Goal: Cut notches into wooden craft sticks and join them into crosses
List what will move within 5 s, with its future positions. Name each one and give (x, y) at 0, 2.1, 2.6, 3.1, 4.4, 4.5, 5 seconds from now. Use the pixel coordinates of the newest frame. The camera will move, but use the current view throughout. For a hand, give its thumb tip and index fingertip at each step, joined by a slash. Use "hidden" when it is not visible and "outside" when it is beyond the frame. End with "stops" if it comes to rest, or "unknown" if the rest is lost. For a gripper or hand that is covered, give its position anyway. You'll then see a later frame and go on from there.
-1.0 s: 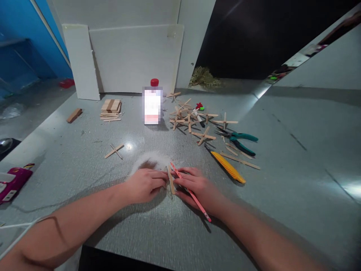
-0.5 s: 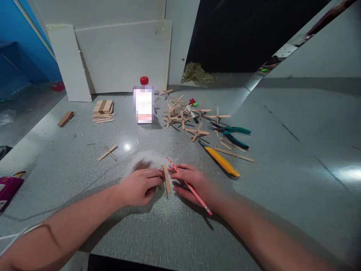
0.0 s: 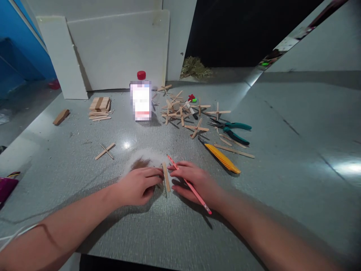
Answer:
pink pencil: (188, 184) (181, 177) (181, 176) (180, 176) (181, 175) (179, 173) (185, 168)
right hand: (173, 186)/(169, 179) (167, 190)/(166, 177) (167, 191)/(166, 177) (166, 190)/(164, 175) (169, 189)/(165, 171) (167, 194)/(164, 170) (169, 179)/(171, 167)

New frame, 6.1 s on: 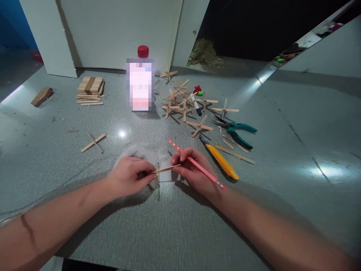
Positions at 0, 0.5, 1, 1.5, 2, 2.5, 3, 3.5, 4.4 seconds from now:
pink pencil: (195, 163) (185, 167) (179, 173) (182, 173) (176, 174) stops
wooden craft stick: (166, 169) (167, 180) (167, 173) (164, 175) (164, 174) (163, 174) (163, 174) (161, 176) (162, 177)
left hand: (157, 177)/(155, 173) (161, 192)/(155, 161) (161, 203)/(157, 162) (160, 202)/(158, 162) (157, 205)/(158, 164) (157, 205)/(158, 164) (158, 202)/(161, 164) (162, 203)/(164, 161) (164, 199)/(161, 166)
right hand: (174, 169)/(183, 162) (169, 171)/(170, 162) (164, 186)/(166, 168) (165, 176)/(171, 169) (161, 184)/(166, 171) (160, 184)/(166, 171) (161, 185)/(164, 171) (163, 184)/(166, 173) (163, 183)/(167, 173)

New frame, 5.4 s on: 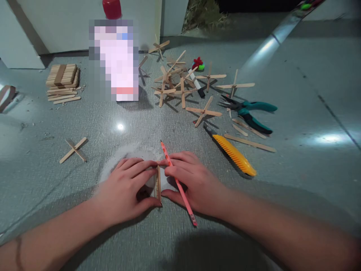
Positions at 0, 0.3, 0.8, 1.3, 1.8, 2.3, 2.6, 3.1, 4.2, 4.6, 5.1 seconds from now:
pink pencil: (178, 183) (178, 183) (178, 183) (183, 181) (179, 182) (179, 182) (178, 182) (179, 183) (215, 178) (219, 192) (220, 194)
left hand: (162, 203)/(157, 173) (162, 205)/(157, 171) (161, 208)/(158, 173) (161, 208)/(159, 175) (162, 210)/(159, 174) (163, 212)/(159, 175) (163, 212)/(160, 175) (163, 211)/(159, 174) (163, 209)/(160, 175) (163, 207)/(160, 174) (163, 206)/(160, 175)
right hand: (161, 192)/(164, 180) (162, 192)/(165, 180) (162, 191)/(165, 180) (165, 188)/(170, 178) (163, 188)/(166, 180) (162, 188)/(166, 180) (162, 189)/(166, 180) (162, 188)/(165, 180) (182, 172)/(175, 175) (171, 181)/(183, 188) (172, 178)/(186, 187)

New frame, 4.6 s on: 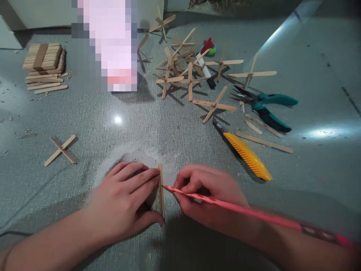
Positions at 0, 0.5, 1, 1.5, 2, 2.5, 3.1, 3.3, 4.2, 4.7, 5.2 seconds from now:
pink pencil: (237, 208) (237, 209) (237, 209) (238, 210) (202, 226) (198, 227) (216, 226) (236, 210) (230, 218) (231, 219) (231, 216)
left hand: (165, 217)/(161, 179) (166, 216)/(161, 180) (166, 216)/(161, 180) (165, 214)/(162, 180) (163, 214)/(161, 181) (165, 201)/(164, 178) (165, 201)/(164, 175) (165, 201)/(164, 175) (161, 199)/(163, 175) stops
right hand: (175, 188)/(191, 200) (176, 185)/(194, 197) (177, 186)/(194, 198) (177, 186)/(195, 199) (178, 198)/(161, 193) (174, 196)/(161, 191) (182, 193)/(171, 199) (177, 188)/(183, 197) (176, 186)/(189, 198) (176, 188)/(189, 200) (176, 186)/(191, 197)

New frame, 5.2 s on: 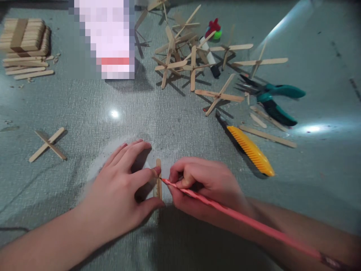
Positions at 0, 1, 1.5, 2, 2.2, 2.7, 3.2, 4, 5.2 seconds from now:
pink pencil: (236, 216) (236, 215) (236, 215) (237, 213) (238, 214) (215, 228) (199, 227) (201, 232) (201, 225)
left hand: (159, 196)/(159, 174) (158, 196)/(159, 175) (158, 196)/(158, 175) (159, 195)/(159, 174) (159, 196)/(158, 175) (160, 200)/(159, 172) (161, 194)/(149, 174) (153, 190)/(151, 179) (148, 202)/(158, 189)
right hand: (175, 183)/(191, 195) (175, 183)/(191, 197) (176, 187)/(192, 199) (176, 183)/(191, 196) (176, 182)/(191, 196) (179, 184)/(168, 186) (171, 185)/(157, 174) (177, 187)/(160, 174) (178, 189)/(164, 182)

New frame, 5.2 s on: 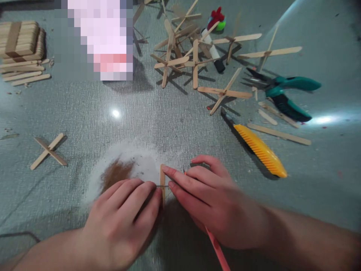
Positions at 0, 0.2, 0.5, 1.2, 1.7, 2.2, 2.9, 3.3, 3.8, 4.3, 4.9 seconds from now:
pink pencil: (210, 234) (209, 233) (210, 232) (210, 232) (210, 232) (209, 232) (241, 223) (249, 194) (248, 198) (249, 200) (248, 201)
clear plastic triangle ruler: (161, 193) (161, 192) (162, 193) (161, 192) (161, 192) (165, 190) (168, 189) stops
left hand: (152, 207)/(162, 194) (154, 208)/(163, 192) (156, 204)/(164, 192) (157, 204)/(162, 193) (157, 204)/(163, 193) (156, 205)/(165, 193) (160, 203)/(166, 193) (162, 201)/(167, 192) stops
right hand: (183, 194)/(169, 186) (183, 193)/(170, 187) (181, 191)/(168, 186) (179, 190)/(167, 187) (179, 191)/(168, 186) (179, 190)/(168, 187) (185, 189)/(181, 198) (178, 184)/(187, 193) (177, 185)/(191, 195) (178, 187)/(193, 197) (176, 189)/(192, 196)

